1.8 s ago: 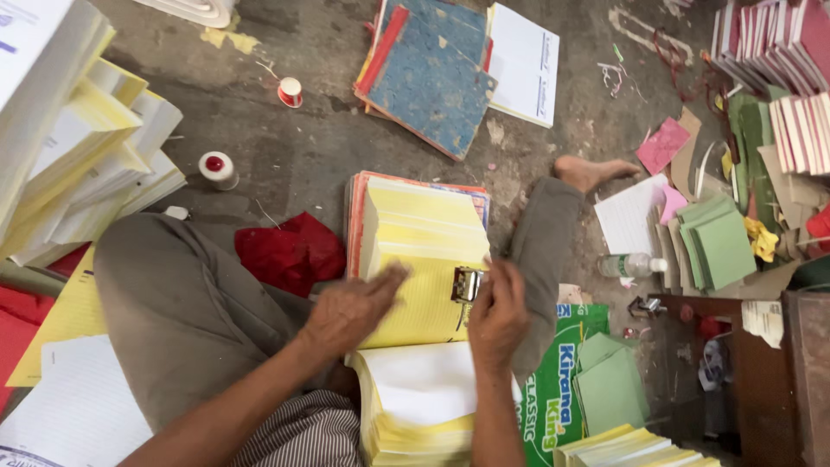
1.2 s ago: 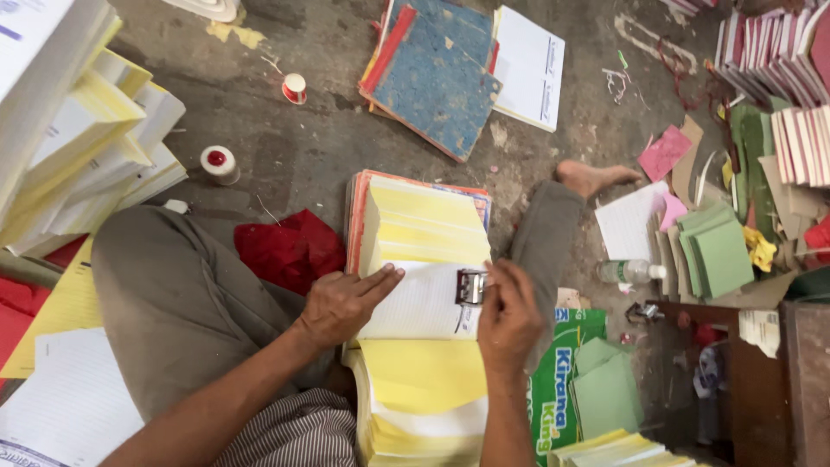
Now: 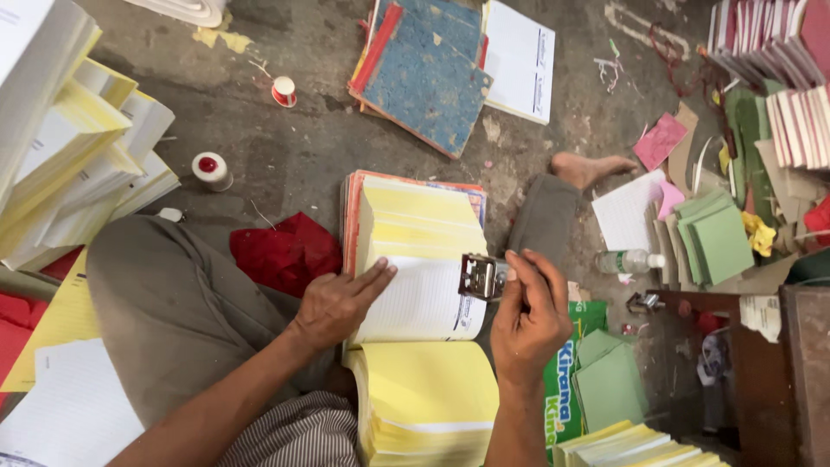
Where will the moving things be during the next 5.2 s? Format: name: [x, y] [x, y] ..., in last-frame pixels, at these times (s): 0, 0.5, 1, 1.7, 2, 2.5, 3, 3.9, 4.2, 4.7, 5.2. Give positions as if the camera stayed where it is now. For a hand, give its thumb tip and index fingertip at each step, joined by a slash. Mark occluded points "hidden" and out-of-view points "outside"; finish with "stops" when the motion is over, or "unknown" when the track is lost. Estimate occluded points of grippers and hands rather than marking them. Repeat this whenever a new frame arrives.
metal numbering stamp: [485, 278] [466, 279] [467, 278] [484, 270] [469, 286] [474, 282] [474, 279] [467, 281] [472, 275] [465, 289] [490, 282]
left hand: [365, 289]/[390, 268] [370, 284]/[398, 259] [369, 283]/[396, 258] [397, 336]/[422, 311] [371, 287]/[396, 262] [377, 287]/[403, 263] [365, 284]/[392, 261] [370, 283]/[397, 260] [399, 347]/[412, 306] [386, 323]/[398, 285] [359, 296]/[388, 276]
right hand: [518, 276]/[515, 259] [487, 268]/[483, 248] [487, 266]/[482, 248] [517, 276]/[514, 260] [489, 279]/[481, 259] [493, 274]/[488, 255] [493, 277]/[489, 255] [486, 274]/[479, 253] [494, 271]/[490, 251] [487, 278]/[483, 257] [519, 272]/[517, 254]

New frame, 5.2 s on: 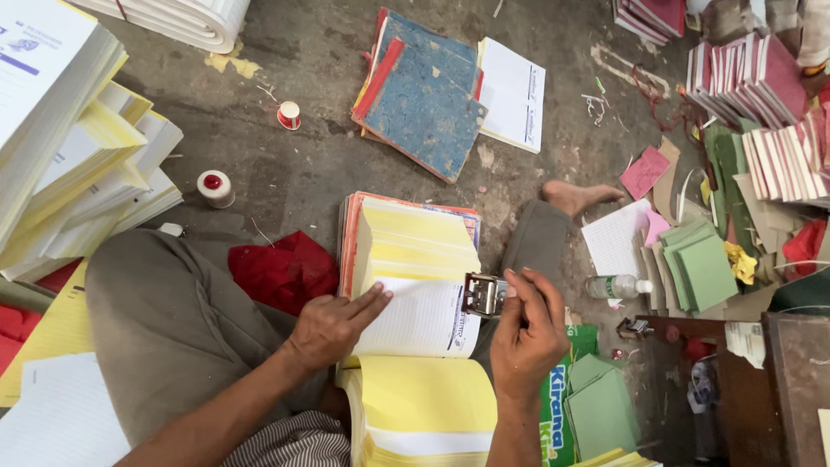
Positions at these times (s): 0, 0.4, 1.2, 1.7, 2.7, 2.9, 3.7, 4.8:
metal numbering stamp: [488, 296] [462, 299] [473, 276] [481, 288] [481, 288] [462, 295] [471, 279] [469, 295]
left hand: [359, 311]/[387, 292] [378, 311]/[394, 281] [375, 338]/[402, 319] [379, 318]/[404, 299] [386, 352]/[415, 335] [380, 311]/[392, 284] [392, 369]/[417, 335] [369, 310]/[396, 283]
right hand: [515, 286]/[513, 268] [485, 288]/[481, 266] [504, 283]/[501, 266] [513, 291]/[511, 272] [514, 292]/[509, 276] [486, 285]/[480, 264] [501, 282]/[496, 264] [487, 287]/[482, 266]

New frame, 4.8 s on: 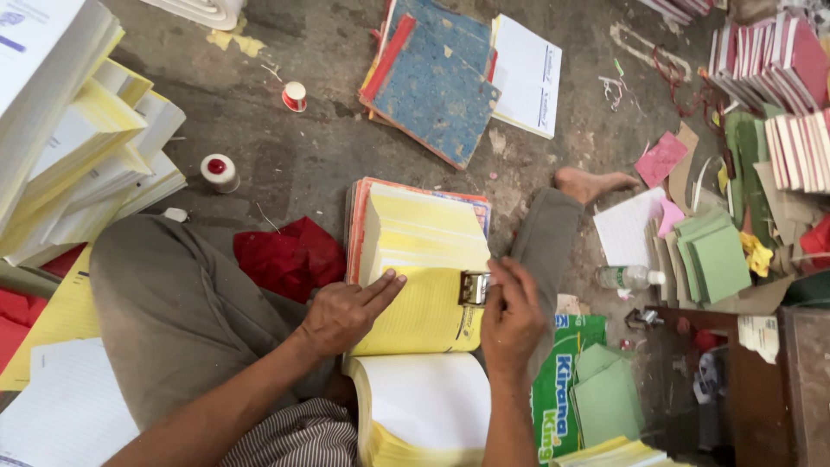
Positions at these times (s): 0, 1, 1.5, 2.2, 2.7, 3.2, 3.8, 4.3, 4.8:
left hand: [374, 301]/[401, 274] [379, 298]/[406, 272] [372, 289]/[396, 273] [394, 326]/[407, 289] [395, 332]/[411, 293] [385, 314]/[396, 279] [372, 293]/[403, 267] [367, 287]/[395, 267] [376, 299]/[404, 271]

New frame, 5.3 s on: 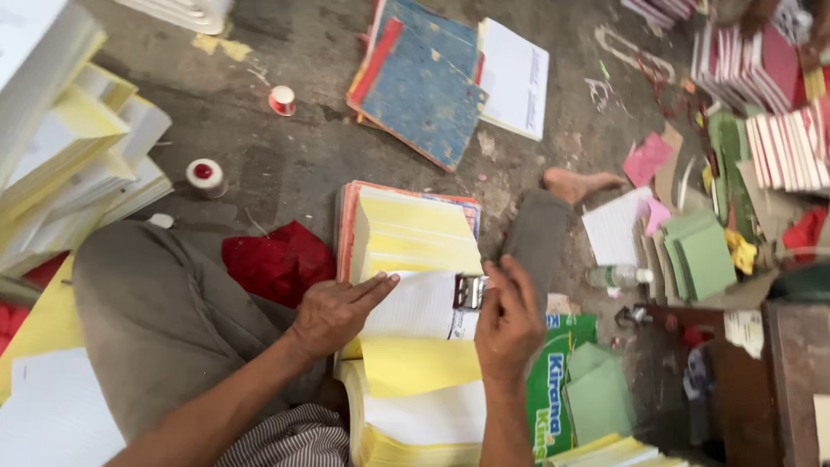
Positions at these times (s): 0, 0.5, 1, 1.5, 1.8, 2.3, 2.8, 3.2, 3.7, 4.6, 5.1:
metal numbering stamp: [472, 292] [474, 290] [469, 279] [472, 281] [458, 292] [461, 296] [462, 290] [482, 294] [491, 288] [492, 288] [470, 291]
left hand: [365, 296]/[395, 275] [377, 303]/[399, 285] [362, 299]/[388, 281] [371, 313]/[396, 293] [364, 297]/[393, 272] [371, 301]/[397, 276] [368, 294]/[393, 272] [358, 302]/[387, 279] [389, 357]/[406, 355] [362, 304]/[385, 282] [379, 302]/[387, 274]
right hand: [495, 289]/[489, 268] [500, 289]/[497, 270] [497, 281]/[493, 262] [503, 283]/[500, 265] [480, 279]/[474, 259] [479, 283]/[472, 264] [485, 285]/[476, 263] [512, 285]/[508, 265] [522, 277]/[522, 262] [521, 286]/[521, 271] [492, 278]/[491, 258]

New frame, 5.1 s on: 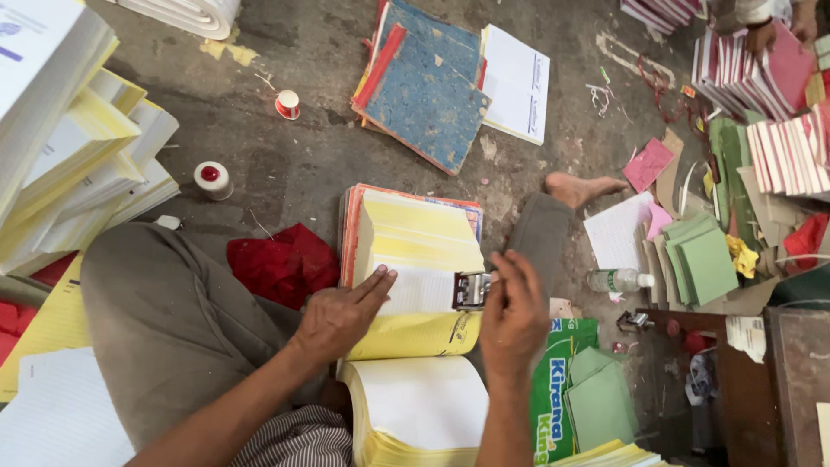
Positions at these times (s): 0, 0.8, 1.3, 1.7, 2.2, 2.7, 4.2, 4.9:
metal numbering stamp: [475, 291] [473, 287] [465, 284] [470, 274] [472, 284] [474, 285] [466, 289] [487, 287]
left hand: [384, 301]/[392, 273] [375, 299]/[386, 270] [392, 328]/[405, 291] [395, 356]/[414, 330] [395, 357]/[417, 328] [401, 361]/[423, 329] [389, 320]/[407, 289] [398, 371]/[413, 353]
right hand: [496, 278]/[495, 258] [495, 276]/[492, 255] [488, 275]/[485, 252] [500, 276]/[496, 257] [502, 281]/[499, 264] [501, 279]/[498, 262] [491, 278]/[487, 257] [515, 279]/[512, 263]

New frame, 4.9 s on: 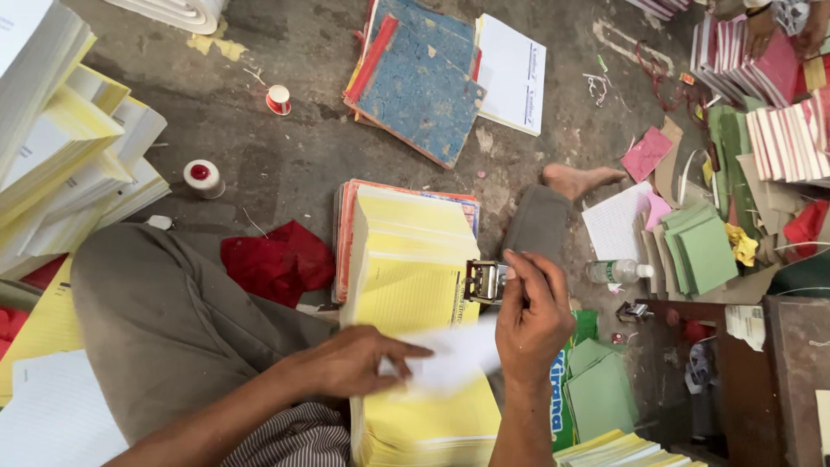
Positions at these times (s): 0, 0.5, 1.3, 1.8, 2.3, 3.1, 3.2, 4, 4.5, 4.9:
metal numbering stamp: [489, 282] [482, 278] [468, 281] [466, 279] [473, 281] [472, 286] [472, 286] [469, 283] [466, 286] [473, 280]
left hand: [399, 365]/[414, 348] [390, 332]/[414, 309] [371, 287]/[397, 260] [370, 285]/[396, 262] [375, 292]/[400, 269] [399, 315]/[410, 282] [388, 289]/[404, 266] [400, 341]/[412, 306] [388, 312]/[403, 283] [398, 358]/[421, 322]
right hand: [517, 273]/[514, 257] [514, 280]/[511, 260] [487, 273]/[481, 254] [489, 273]/[481, 252] [494, 273]/[489, 254] [497, 277]/[491, 253] [494, 278]/[485, 260] [492, 274]/[488, 253] [488, 277]/[484, 254] [500, 280]/[494, 259]

